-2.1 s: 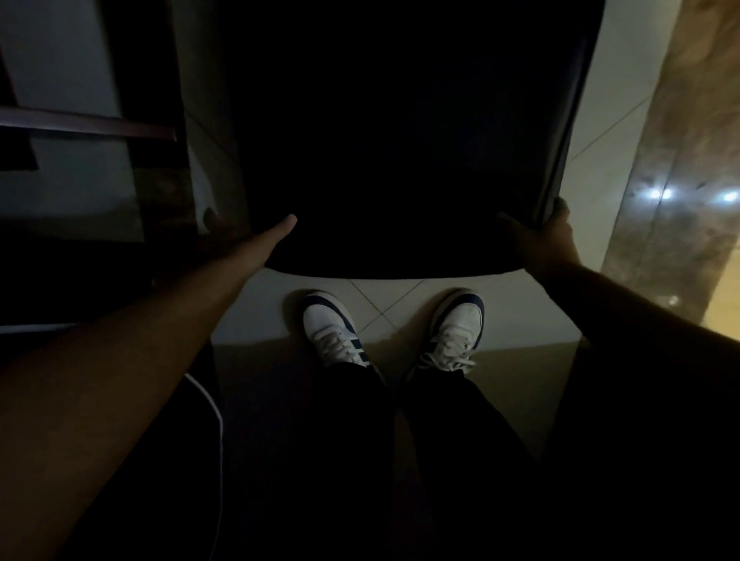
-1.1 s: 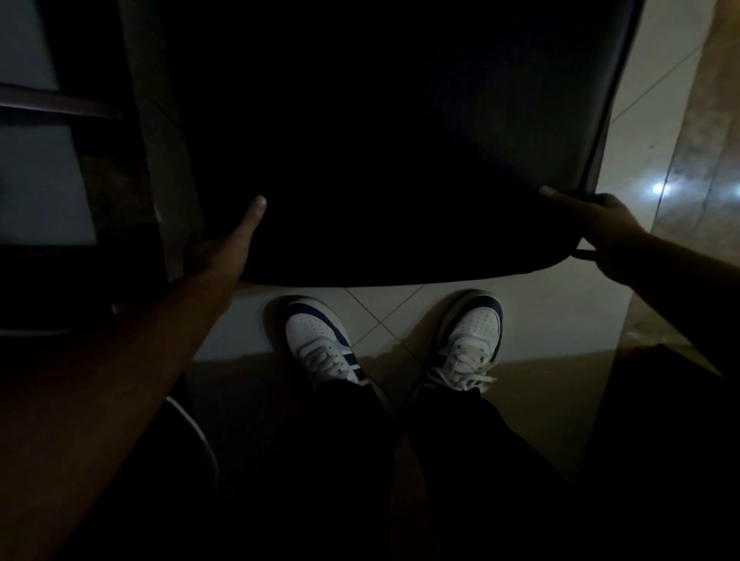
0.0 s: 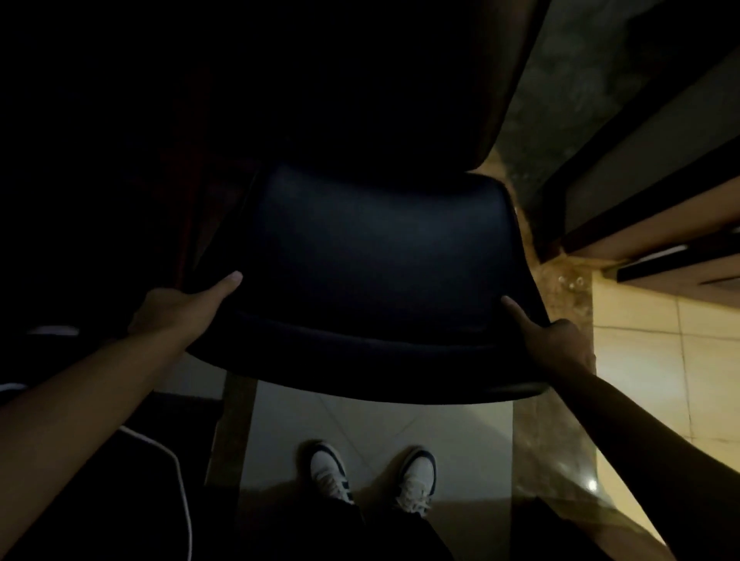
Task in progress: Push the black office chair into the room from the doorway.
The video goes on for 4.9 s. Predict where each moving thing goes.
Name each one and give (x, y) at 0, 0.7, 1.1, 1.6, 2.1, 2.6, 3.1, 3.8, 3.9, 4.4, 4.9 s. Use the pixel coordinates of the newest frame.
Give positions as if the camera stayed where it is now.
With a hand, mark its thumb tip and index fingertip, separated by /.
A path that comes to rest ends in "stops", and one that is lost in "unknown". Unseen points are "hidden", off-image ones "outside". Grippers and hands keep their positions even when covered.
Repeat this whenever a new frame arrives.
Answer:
black office chair: (376, 231) outside outside outside outside outside outside outside outside outside outside
left hand: (244, 267)/(187, 296) outside outside outside outside outside outside outside outside outside outside
right hand: (506, 297)/(528, 332) outside outside outside outside outside outside outside outside outside outside

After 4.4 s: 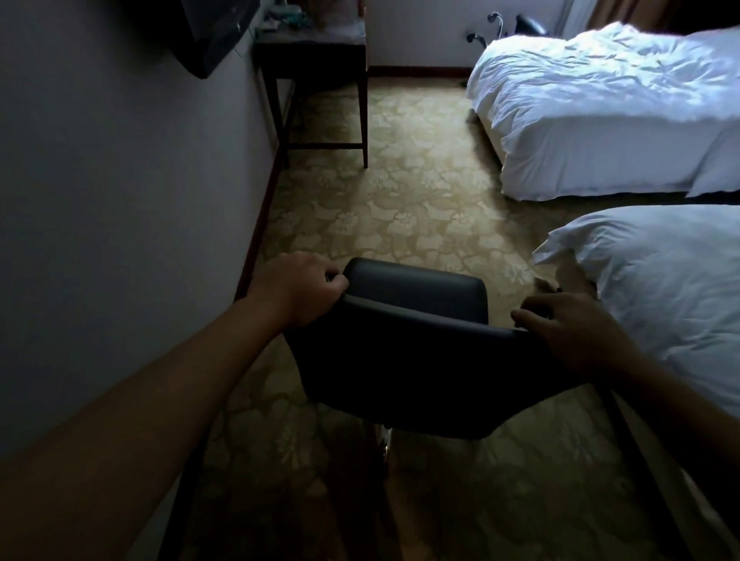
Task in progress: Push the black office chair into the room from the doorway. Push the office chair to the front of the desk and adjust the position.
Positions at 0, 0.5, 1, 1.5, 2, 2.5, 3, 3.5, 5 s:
black office chair: (405, 353) (408, 241) (401, 182) (370, 130) (374, 93) (384, 54) (388, 33) (416, 24) outside
left hand: (343, 275)/(330, 297) (340, 182)/(332, 203) (339, 131)/(334, 150) (339, 86)/(337, 104) (348, 49)/(346, 64) (357, 20)/(355, 36) (373, 10)/(368, 21) (398, 2)/(394, 14) outside
right hand: (512, 308)/(518, 332) (471, 218)/(475, 232) (449, 159)/(451, 173) (433, 116)/(433, 126) (426, 80)/(424, 88) (419, 41)/(421, 55) (442, 19)/(440, 28) outside/(461, 11) outside

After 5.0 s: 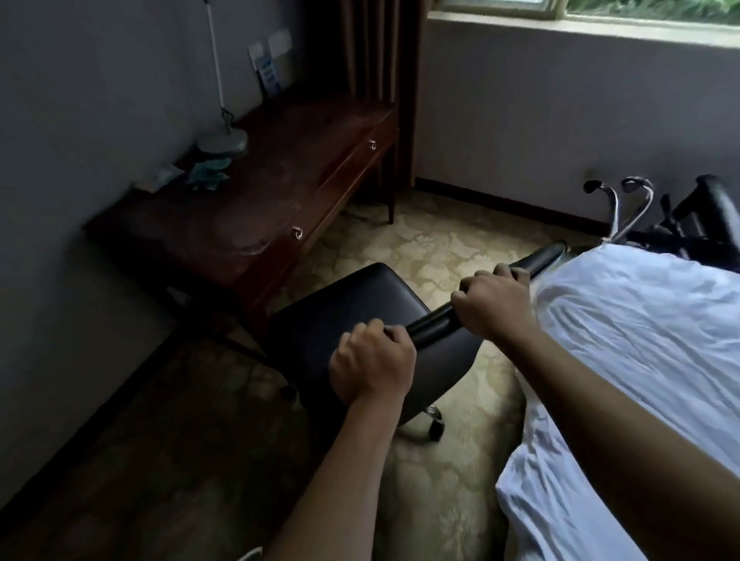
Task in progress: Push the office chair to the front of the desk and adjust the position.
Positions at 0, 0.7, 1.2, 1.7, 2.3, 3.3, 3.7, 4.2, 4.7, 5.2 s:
black office chair: (376, 335) (414, 252) (410, 241) (499, 208) (477, 168) (389, 132) (339, 126) (335, 128) (363, 134) (383, 118)
left hand: (389, 327)/(383, 340) (438, 237)/(432, 252) (434, 217)/(429, 232) (439, 226)/(438, 241) (405, 216)/(420, 231) (322, 175)/(334, 193) (278, 169)/(291, 182) (259, 163)/(272, 177) (287, 168)/(291, 182) (343, 128)/(322, 147)
right hand: (461, 292)/(468, 309) (463, 202)/(467, 213) (439, 202)/(442, 205) (450, 218)/(429, 233) (431, 179)/(448, 182) (347, 146)/(358, 146) (301, 138)/(311, 138) (288, 139)/(298, 139) (331, 131)/(337, 142) (349, 125)/(342, 137)

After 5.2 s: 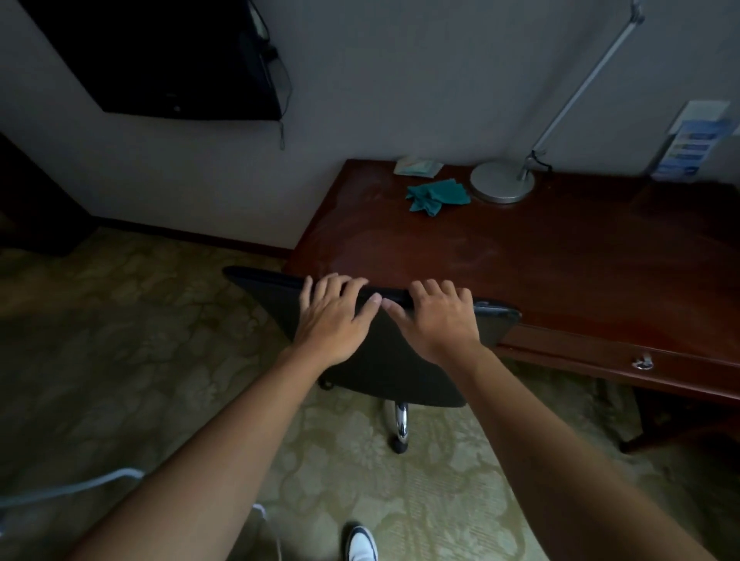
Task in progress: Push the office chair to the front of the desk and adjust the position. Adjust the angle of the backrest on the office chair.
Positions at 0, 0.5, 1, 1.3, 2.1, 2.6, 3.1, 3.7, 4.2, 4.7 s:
black office chair: (382, 347) (367, 296) (361, 255) (352, 285) (550, 447) hidden hidden hidden hidden hidden
left hand: (374, 293)/(365, 281) (335, 256)/(334, 276) (337, 232)/(333, 252) (339, 251)/(333, 267) outside unknown
right hand: (386, 298)/(411, 300) (397, 265)/(410, 289) (400, 247)/(408, 270) (397, 260)/(408, 281) outside unknown

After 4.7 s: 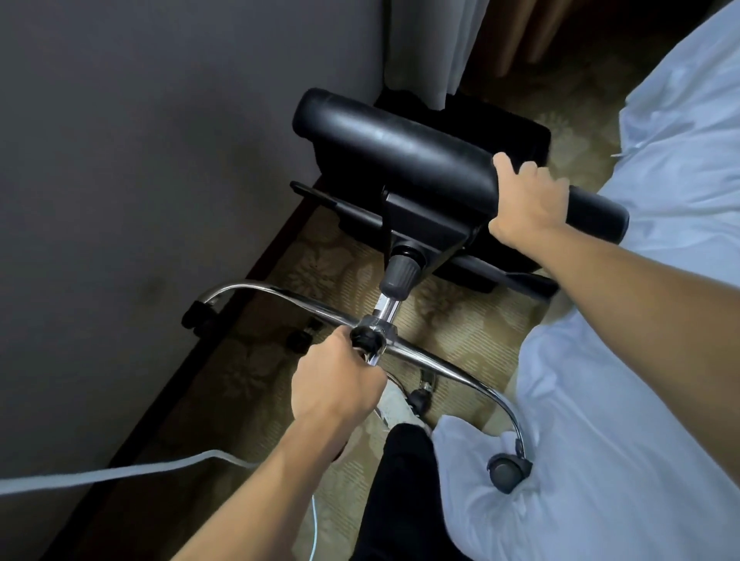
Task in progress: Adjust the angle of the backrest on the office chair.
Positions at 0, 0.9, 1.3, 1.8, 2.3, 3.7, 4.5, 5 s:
black office chair with worn seat: (428, 208) (420, 230) (418, 247) (383, 309) (365, 365) (300, 515) outside outside
left hand: (359, 373)/(362, 332) (330, 458)/(323, 389) (300, 521)/(299, 444) outside/(255, 541) outside outside outside outside
right hand: (499, 227)/(503, 166) (474, 263)/(481, 196) (462, 317)/(470, 245) (388, 455)/(401, 377) outside/(357, 530) outside outside outside

